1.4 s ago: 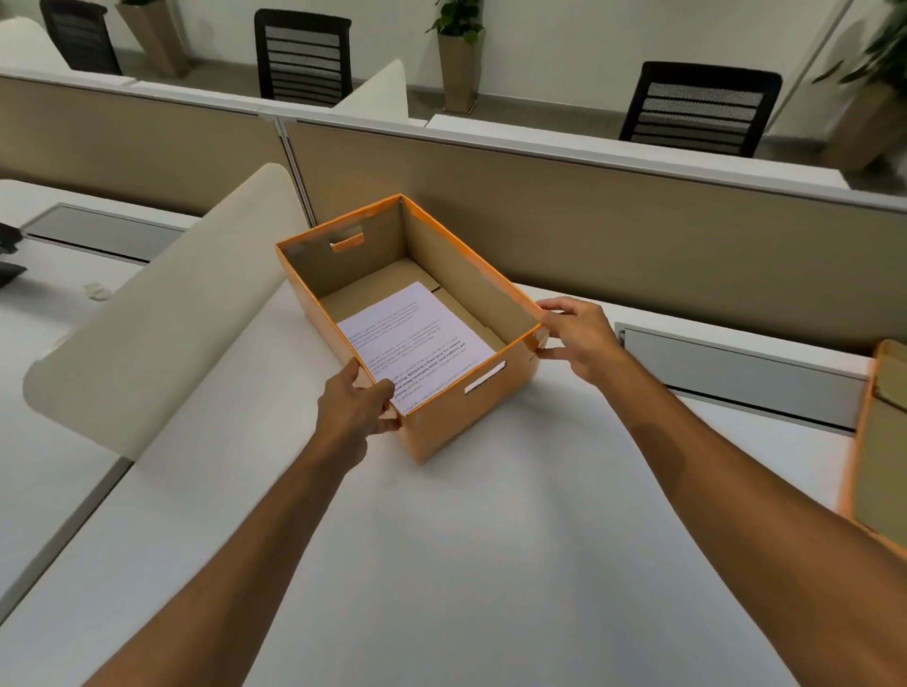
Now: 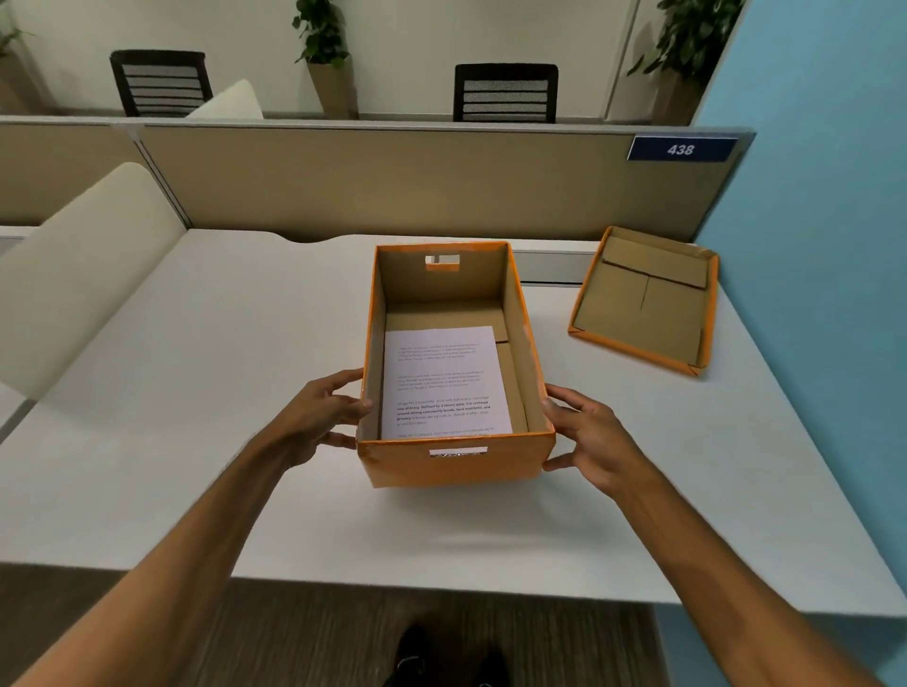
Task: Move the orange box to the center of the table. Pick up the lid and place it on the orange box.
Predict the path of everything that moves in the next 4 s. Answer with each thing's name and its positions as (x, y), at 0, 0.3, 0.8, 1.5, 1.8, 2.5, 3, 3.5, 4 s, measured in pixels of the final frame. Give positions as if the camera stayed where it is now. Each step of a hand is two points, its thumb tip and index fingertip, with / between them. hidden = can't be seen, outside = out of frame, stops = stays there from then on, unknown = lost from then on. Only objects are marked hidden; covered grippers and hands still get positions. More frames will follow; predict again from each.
orange cardboard box: (451, 365) (453, 384) (451, 390) (443, 378) stops
orange box lid: (646, 299) (646, 299) (646, 299) (646, 299) (646, 299) (628, 316) (617, 324) (629, 300) (580, 278)
left hand: (375, 401)/(368, 369) (374, 421)/(372, 389) (367, 427)/(364, 395) (436, 391)/(414, 355) (523, 353)/(504, 308) (603, 316)/(581, 296) (585, 317)/(578, 310) (593, 296)/(590, 288) (551, 286)/(554, 270)
right hand: (542, 401)/(537, 384) (540, 431)/(538, 412) (537, 434)/(534, 418) (581, 421)/(573, 415) (627, 395)/(622, 387) (708, 352)/(711, 351) (714, 365)/(707, 362) (728, 352)/(723, 343) (695, 347)/(686, 336)

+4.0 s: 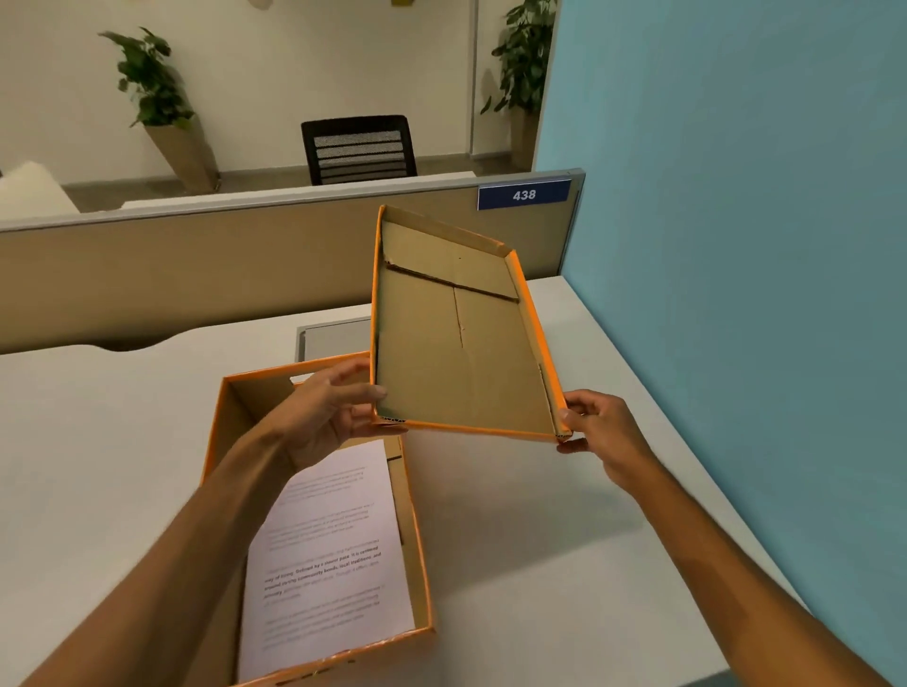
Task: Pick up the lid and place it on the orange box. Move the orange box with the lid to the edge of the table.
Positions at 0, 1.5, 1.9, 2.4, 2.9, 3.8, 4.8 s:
orange box lid: (456, 329) (380, 344) (347, 354) (323, 361) (282, 457) (285, 515) (298, 516)
left hand: (387, 396)/(395, 367) (333, 443)/(358, 433) (322, 476)/(326, 457) (217, 470)/(208, 431) (137, 520)/(142, 510) (168, 563)/(177, 560) (191, 518)/(183, 487)
right hand: (564, 413)/(553, 403) (465, 386)/(502, 336) (454, 406)/(481, 329) (454, 360)/(457, 337) (397, 447)/(412, 416) (385, 498)/(383, 496) (386, 465)/(407, 444)

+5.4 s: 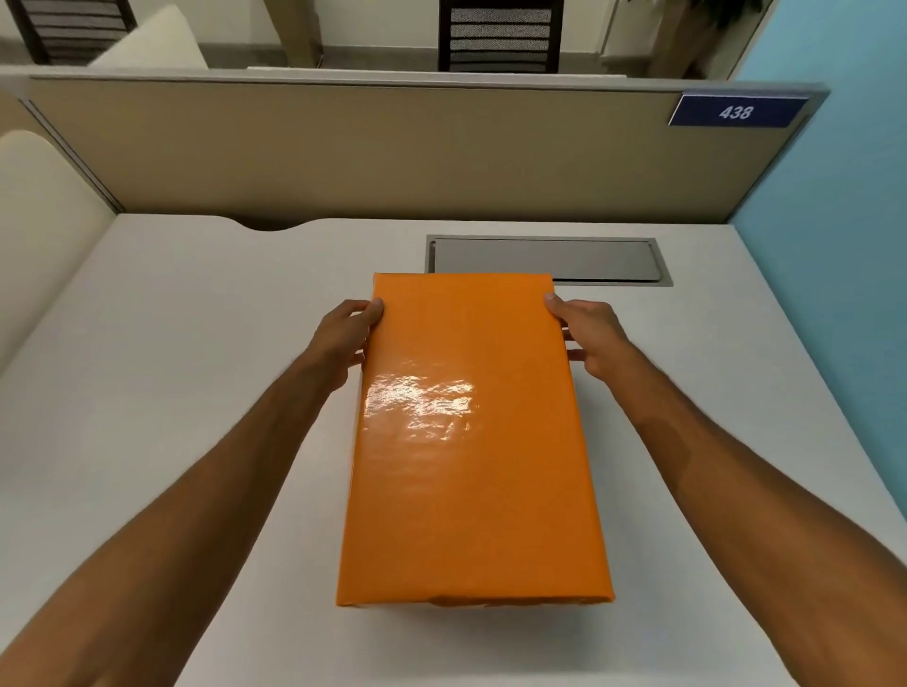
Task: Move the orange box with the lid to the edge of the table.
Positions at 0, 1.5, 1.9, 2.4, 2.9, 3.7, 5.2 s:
orange cardboard box: (475, 606) (475, 606) (468, 617) (452, 626) (395, 567) (65, 470) (9, 344)
orange box lid: (471, 428) (474, 432) (472, 435) (453, 441) (381, 382) (115, 320) (58, 242)
left hand: (380, 298)/(376, 305) (372, 371)/(365, 360) (378, 457)/(360, 417) (368, 466)/(343, 418) (296, 418)/(268, 375) (14, 349)/(10, 301) outside
right hand: (549, 294)/(544, 312) (564, 367)/(556, 387) (569, 435)/(576, 407) (536, 468)/(553, 413) (468, 413)/(486, 358) (178, 344)/(246, 307) (103, 250)/(160, 239)

